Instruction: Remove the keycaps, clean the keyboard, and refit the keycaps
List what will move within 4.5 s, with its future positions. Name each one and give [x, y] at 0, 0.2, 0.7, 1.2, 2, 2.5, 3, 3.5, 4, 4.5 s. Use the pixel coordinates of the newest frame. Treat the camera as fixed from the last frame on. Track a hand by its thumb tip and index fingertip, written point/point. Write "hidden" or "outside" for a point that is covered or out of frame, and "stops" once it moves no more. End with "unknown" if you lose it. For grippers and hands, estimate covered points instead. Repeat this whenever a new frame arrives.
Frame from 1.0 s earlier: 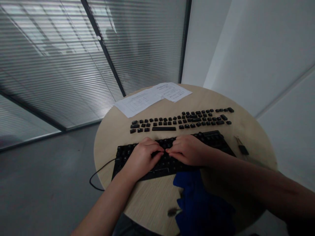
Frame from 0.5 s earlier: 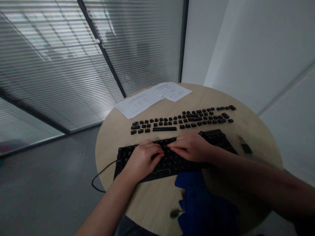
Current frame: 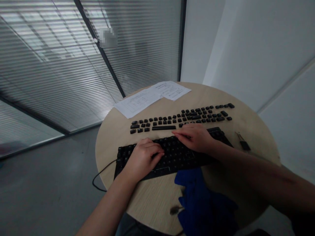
small black keycap: hidden hidden hidden hidden hidden hidden [186, 109] [192, 117] [178, 149] [177, 147]
small black keycap: hidden hidden hidden hidden hidden hidden [182, 108] [183, 107] [171, 137] [174, 149]
left hand: [163, 153]/[164, 155] [163, 152]/[163, 155] [163, 152]/[164, 152] [164, 153]/[164, 154] [163, 152]/[162, 153] [179, 108]/[180, 108] [182, 110]/[182, 110] [182, 111]/[183, 110] [169, 139]/[170, 137] [172, 152]/[172, 150]
right hand: [177, 135]/[172, 135] [177, 135]/[172, 135] [177, 135]/[172, 135] [177, 134]/[173, 134] [184, 119]/[183, 121] [188, 109]/[186, 109] [188, 110]/[185, 111] [195, 116]/[191, 116] [181, 151]/[177, 150] [181, 149]/[176, 150]

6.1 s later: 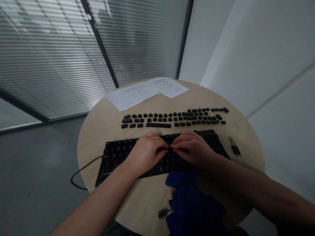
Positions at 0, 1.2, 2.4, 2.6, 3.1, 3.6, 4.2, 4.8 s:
small black keycap: hidden hidden hidden hidden [192, 109] [192, 125] [182, 143] [181, 145]
small black keycap: hidden hidden hidden hidden [187, 107] [181, 130] [178, 144] [177, 145]
left hand: [167, 151]/[169, 151] [160, 143]/[163, 140] [172, 120]/[173, 121] [181, 108]/[183, 109] [186, 108]/[187, 109] [179, 130]/[182, 133] [175, 147]/[177, 147] [175, 148]/[175, 148]
right hand: [175, 149]/[170, 150] [173, 148]/[171, 149] [190, 122]/[186, 121] [201, 104]/[199, 104] [195, 109]/[192, 109] [196, 125]/[191, 124] [185, 146]/[181, 147] [186, 150]/[182, 149]

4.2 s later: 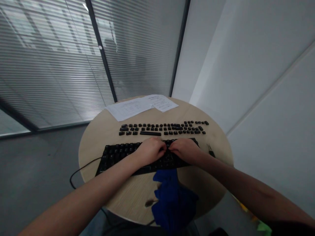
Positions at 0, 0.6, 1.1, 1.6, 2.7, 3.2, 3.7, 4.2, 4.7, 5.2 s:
small black keycap: [189, 122] [189, 122] [189, 122] [189, 122] [189, 122] [189, 118] [184, 136] [179, 146] stops
small black keycap: [186, 122] [186, 122] [186, 122] [186, 122] [186, 122] [185, 119] [179, 136] [176, 148] stops
left hand: [163, 150]/[165, 151] [164, 152]/[163, 152] [163, 152]/[164, 152] [164, 152]/[164, 152] [176, 127]/[175, 129] [185, 121]/[185, 121] [177, 136]/[178, 136] [173, 149]/[176, 150] stops
right hand: [172, 151]/[169, 152] [172, 153]/[169, 153] [196, 118]/[193, 116] [197, 117]/[194, 110] [190, 120]/[188, 120] [189, 120]/[187, 121] [184, 142]/[181, 142] [181, 149]/[178, 150] [182, 150]/[180, 150] [184, 150]/[180, 148]

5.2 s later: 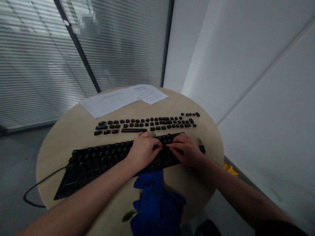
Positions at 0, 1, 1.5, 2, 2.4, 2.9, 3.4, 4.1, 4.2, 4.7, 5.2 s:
small black keycap: [187, 114] [187, 114] [187, 114] [187, 113] [186, 125] [177, 142] [176, 142] [175, 145] hidden hidden hidden
small black keycap: [183, 114] [183, 114] [183, 114] [182, 113] [182, 117] [172, 143] [171, 144] [170, 145] hidden hidden hidden
left hand: [160, 149]/[161, 149] [160, 147]/[161, 149] [168, 135]/[168, 136] [182, 114]/[182, 113] [180, 120]/[181, 120] [169, 146]/[172, 146] [170, 146]/[170, 147] [168, 148]/[169, 148] [168, 146]/[170, 147] [187, 112]/[187, 112] [187, 114]/[188, 114]
right hand: [171, 149]/[167, 147] [179, 138]/[176, 140] [194, 111]/[192, 111] [187, 114]/[185, 114] [185, 127]/[184, 128] [177, 144]/[175, 146] [177, 144]/[175, 146] [178, 148]/[175, 146] [179, 147]/[175, 145] [199, 112]/[196, 111] [193, 114]/[191, 114]

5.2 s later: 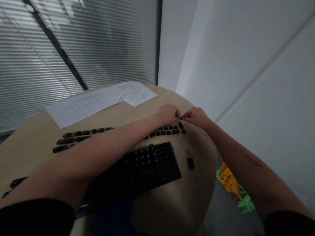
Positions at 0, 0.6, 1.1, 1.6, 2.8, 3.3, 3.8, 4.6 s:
long black keycap: [189, 119] [189, 119] [189, 119] [189, 119] [175, 151] hidden hidden hidden
small black keycap: [182, 118] [166, 159] [166, 160] [165, 164] hidden hidden hidden hidden
small black keycap: [177, 117] [162, 158] [162, 159] [162, 160] hidden hidden hidden hidden
left hand: [175, 120]/[177, 119] [161, 161]/[162, 161] [162, 162]/[161, 161] [163, 162]/[159, 162] [144, 175]/[147, 145] outside [1, 138]/[9, 130] [6, 143]/[11, 133]
right hand: [183, 118]/[182, 118] [168, 160]/[165, 159] [168, 159]/[165, 160] [169, 162]/[165, 157] [177, 156]/[175, 153] [178, 156]/[178, 154] stops

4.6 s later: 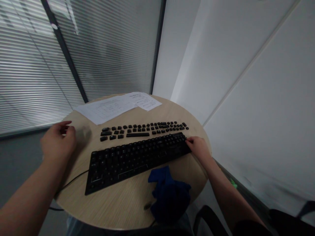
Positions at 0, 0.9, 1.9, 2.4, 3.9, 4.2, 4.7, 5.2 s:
wide black keycap: [106, 130] [106, 130] [105, 130] [96, 177] [95, 178] [93, 179] hidden hidden
small black keycap: [114, 128] [114, 128] [115, 131] [107, 174] [101, 175] [99, 176] hidden hidden
left hand: [74, 129]/[71, 123] [75, 129]/[74, 124] [103, 131]/[105, 130] [94, 178]/[100, 176] [87, 183]/[99, 179] [83, 187]/[98, 179] [70, 177]/[85, 166] [97, 132]/[101, 131]
right hand: [187, 141]/[186, 142] [188, 144]/[186, 144] [117, 133]/[113, 133] [110, 174]/[106, 174] [104, 177]/[104, 180] [101, 178]/[102, 182] [101, 179]/[99, 183] [114, 151]/[110, 150]

